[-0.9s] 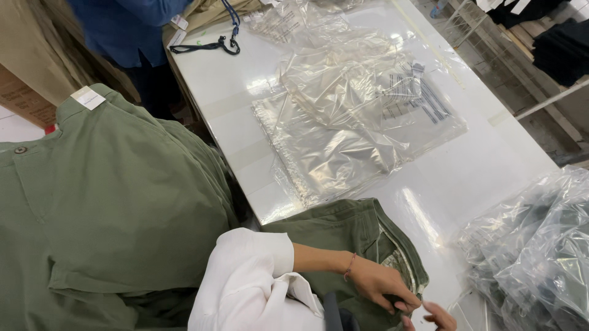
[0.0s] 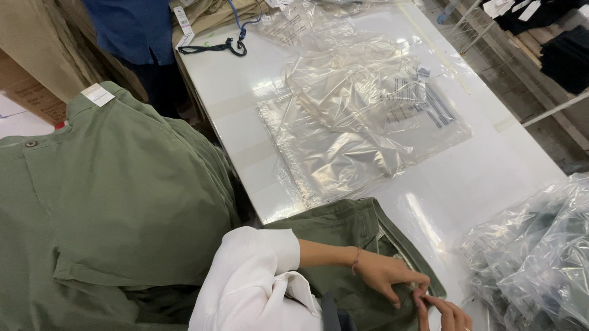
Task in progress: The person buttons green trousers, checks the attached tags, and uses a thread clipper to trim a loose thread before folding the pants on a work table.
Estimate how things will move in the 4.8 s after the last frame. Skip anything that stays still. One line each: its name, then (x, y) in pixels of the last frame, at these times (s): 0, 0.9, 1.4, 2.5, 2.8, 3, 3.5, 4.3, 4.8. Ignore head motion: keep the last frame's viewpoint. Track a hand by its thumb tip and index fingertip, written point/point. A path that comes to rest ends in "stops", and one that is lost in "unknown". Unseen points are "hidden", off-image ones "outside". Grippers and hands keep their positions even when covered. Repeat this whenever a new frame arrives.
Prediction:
olive green trousers: (354, 253) (401, 301) (377, 306) (361, 311) (373, 296) (370, 287) (368, 307) stops
left hand: (400, 312)/(413, 301) (424, 309)/(428, 302) (384, 256)/(378, 230) (398, 274)/(400, 271) (402, 277)/(401, 273) (397, 276)/(392, 273) (395, 258)/(399, 263) (391, 301)/(399, 272) (374, 272)/(386, 251)
right hand: (421, 304)/(429, 301) (408, 327)/(409, 329) outside (414, 293)/(418, 282) (390, 275)/(402, 285) (390, 273)/(399, 284) (382, 281)/(402, 286) (390, 284)/(401, 286) (422, 304)/(425, 308)

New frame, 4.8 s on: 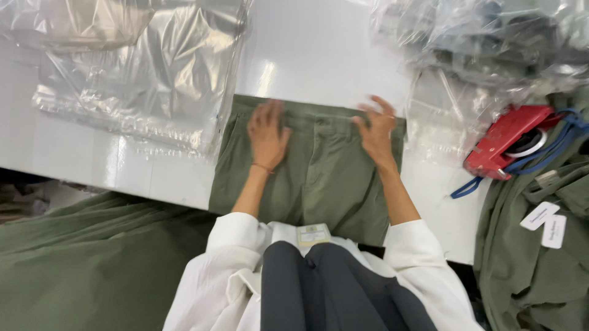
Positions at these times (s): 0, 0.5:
olive green trousers: (308, 175) (281, 211)
left hand: (295, 139)/(290, 111) (270, 163)/(269, 159)
right hand: (347, 133)/(354, 130) (309, 195)/(332, 202)

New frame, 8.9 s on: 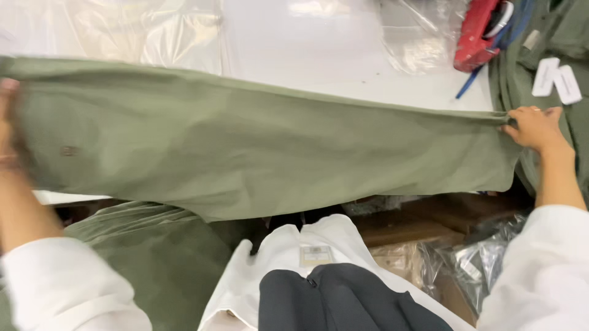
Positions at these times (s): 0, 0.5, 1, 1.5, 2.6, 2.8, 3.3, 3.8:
olive green trousers: (262, 147) (295, 152) (291, 150) (285, 134) (309, 151) (322, 140) (310, 145) (289, 116)
right hand: (495, 134)/(503, 127) (481, 115)/(480, 117) (452, 106)/(466, 94) (271, 131)/(262, 114) (502, 141)/(505, 145) (510, 142)/(512, 146) (487, 130)/(489, 132) (314, 107)/(332, 86)

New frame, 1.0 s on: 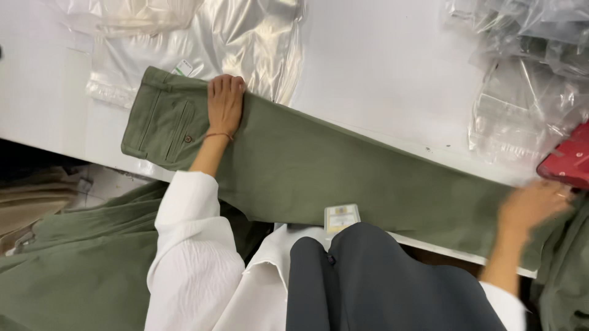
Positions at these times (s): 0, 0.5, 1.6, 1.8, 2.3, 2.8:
olive green trousers: (318, 175) (317, 166) (336, 181) (354, 173) (339, 166) (331, 174)
left hand: (247, 90)/(245, 89) (249, 157)/(238, 142) (350, 151)/(357, 131) (361, 151)/(368, 130) (348, 154)/(357, 136) (305, 183)/(310, 161)
right hand: (509, 187)/(532, 182) (303, 152)/(301, 130) (541, 238)/(542, 244) (548, 242)/(548, 247) (532, 225)/(532, 222) (366, 243)/(399, 234)

